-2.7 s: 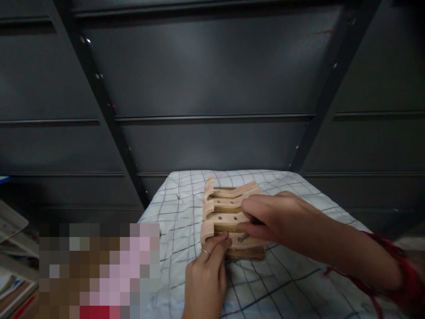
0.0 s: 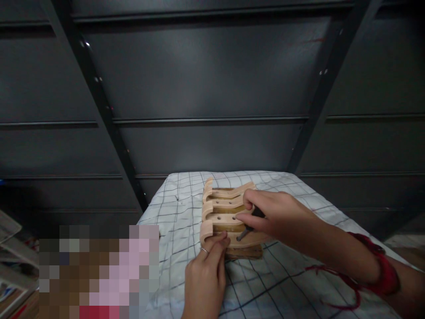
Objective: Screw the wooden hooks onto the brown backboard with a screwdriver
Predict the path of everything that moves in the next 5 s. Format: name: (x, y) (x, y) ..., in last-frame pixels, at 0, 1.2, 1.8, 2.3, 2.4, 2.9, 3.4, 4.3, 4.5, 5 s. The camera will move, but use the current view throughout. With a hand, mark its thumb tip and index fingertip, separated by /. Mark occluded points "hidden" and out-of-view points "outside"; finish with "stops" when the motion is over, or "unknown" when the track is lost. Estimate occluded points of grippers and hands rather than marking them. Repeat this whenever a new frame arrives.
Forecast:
black-handled screwdriver: (253, 220) (253, 229) (254, 226) (252, 225) (246, 221) (250, 223) (252, 227) (246, 221) (249, 222) (253, 222)
right hand: (245, 217)/(248, 216) (255, 228)/(248, 229) (252, 223)/(252, 226) (250, 230)/(254, 232) (237, 225)/(243, 220) (251, 224)/(251, 229) (250, 232)/(247, 232) (235, 227)/(238, 218) (246, 220)/(250, 227) (247, 220)/(244, 217)

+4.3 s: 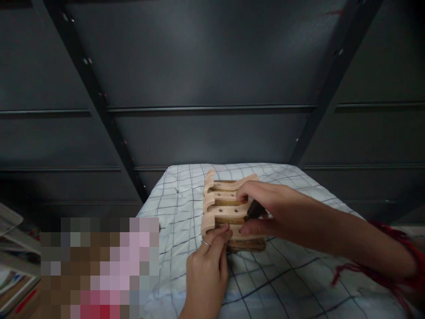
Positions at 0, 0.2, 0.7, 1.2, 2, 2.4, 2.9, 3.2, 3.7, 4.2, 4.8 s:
black-handled screwdriver: (251, 214) (254, 215) (257, 214) (250, 210) (255, 219) (249, 213) (250, 214) (255, 212) (221, 150) (185, 163) (192, 166)
left hand: (221, 243)/(233, 234) (221, 243)/(233, 234) (221, 244)/(233, 236) (221, 244)/(233, 235) (219, 244)/(232, 234) (219, 243)/(231, 235) (220, 244)/(232, 235) (218, 244)/(230, 233) (161, 212)/(168, 198) unknown
right hand: (239, 220)/(241, 210) (250, 213)/(255, 220) (252, 213)/(248, 210) (237, 213)/(246, 206) (237, 218)/(254, 221) (237, 213)/(240, 210) (238, 214)/(250, 216) (242, 206)/(261, 215) (217, 148)/(220, 146) (184, 163)/(184, 162) (190, 165)/(191, 165)

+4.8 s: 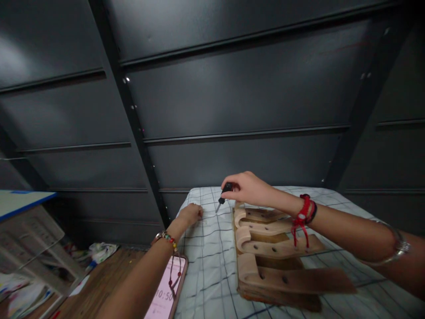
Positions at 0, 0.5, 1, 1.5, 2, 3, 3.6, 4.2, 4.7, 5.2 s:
black-handled screwdriver: (224, 195) (246, 190) (330, 264) (305, 259) (288, 252) (279, 257) (280, 261) (285, 268) (283, 264) (276, 252)
small metal screw: (202, 215) (218, 214) (261, 271) (281, 275) (272, 272) (266, 275) stops
left hand: (204, 216)/(203, 211) (220, 215)/(215, 215) (260, 271)/(265, 275) (266, 272)/(270, 269) (259, 279)/(266, 270) (256, 282)/(259, 265) (257, 282)/(260, 267) (259, 279)/(262, 269) (259, 278)/(261, 266) (260, 280)/(263, 270)
right hand: (222, 195)/(222, 194) (250, 186)/(248, 185) (339, 262)/(326, 255) (307, 267)/(306, 266) (287, 258)/(289, 259) (284, 262)/(289, 266) (282, 265)/(281, 263) (290, 268)/(286, 269) (283, 264)/(279, 260) (279, 251)/(265, 246)

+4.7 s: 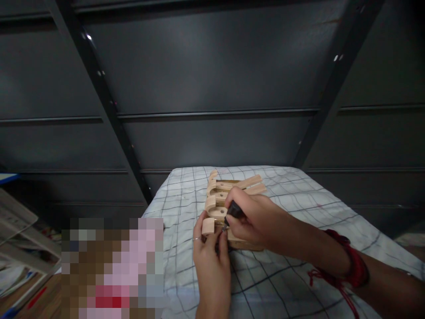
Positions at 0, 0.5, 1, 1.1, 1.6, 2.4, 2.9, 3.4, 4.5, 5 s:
black-handled screwdriver: (231, 214) (226, 205) (231, 204) (230, 205) (232, 204) (227, 205) (227, 204) (229, 201) (235, 201) (234, 205)
right hand: (232, 215)/(229, 212) (228, 205)/(218, 201) (224, 204)/(220, 196) (226, 203)/(220, 199) (225, 200)/(226, 198) (224, 201)/(214, 195) (225, 197)/(216, 189) (226, 201)/(220, 191) (232, 199)/(227, 191) (235, 200)/(227, 192)

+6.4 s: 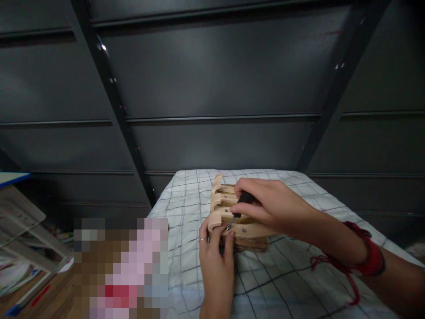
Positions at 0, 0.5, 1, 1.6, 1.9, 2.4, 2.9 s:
black-handled screwdriver: (240, 207) (237, 210) (239, 211) (237, 214) (240, 214) (239, 225) (241, 228)
left hand: (227, 233)/(227, 226) (228, 236)/(227, 228) (226, 244)/(226, 228) (224, 250)/(227, 230) stops
right hand: (233, 206)/(234, 203) (233, 201)/(228, 202) (231, 203)/(239, 205) (231, 207)/(233, 203) (234, 218)/(237, 216) (237, 229)/(240, 235) (236, 233)/(237, 237)

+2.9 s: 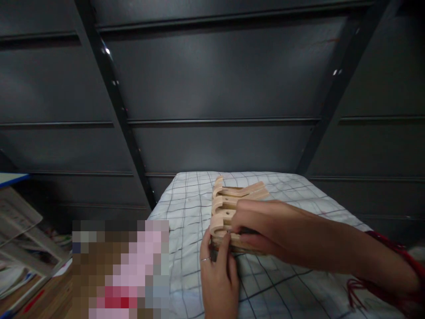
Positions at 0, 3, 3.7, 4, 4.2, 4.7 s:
black-handled screwdriver: (244, 230) hidden (238, 221) (235, 229) (237, 226) (236, 231)

